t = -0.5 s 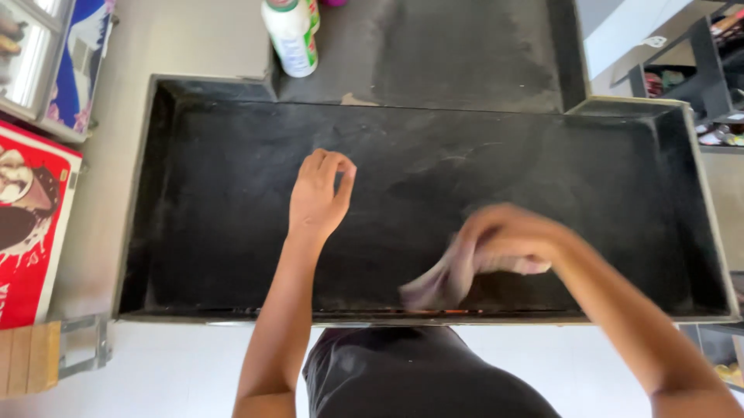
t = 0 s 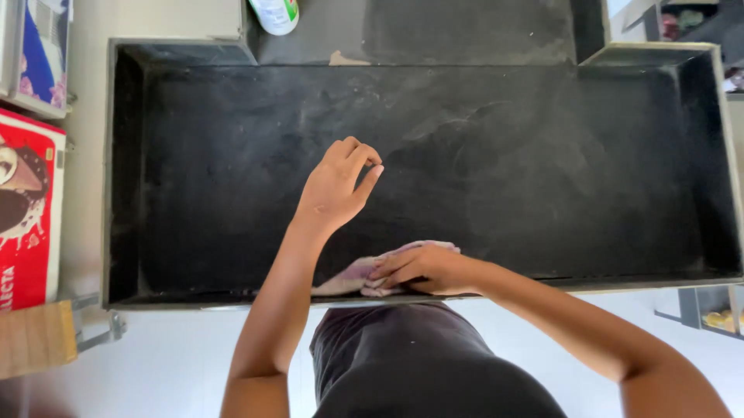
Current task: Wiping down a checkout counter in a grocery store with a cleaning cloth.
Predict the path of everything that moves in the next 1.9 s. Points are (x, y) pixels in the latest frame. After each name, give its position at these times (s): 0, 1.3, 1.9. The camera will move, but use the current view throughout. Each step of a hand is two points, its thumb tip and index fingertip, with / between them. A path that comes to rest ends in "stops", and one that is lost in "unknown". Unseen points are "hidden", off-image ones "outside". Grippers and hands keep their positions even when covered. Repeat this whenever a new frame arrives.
pale purple cleaning cloth: (374, 273) (322, 91) (209, 239)
left hand: (377, 168)/(372, 169) (160, 240)/(176, 233) (181, 238)/(171, 240)
right hand: (403, 284)/(399, 285) (326, 139)/(322, 107) (250, 246)/(223, 242)

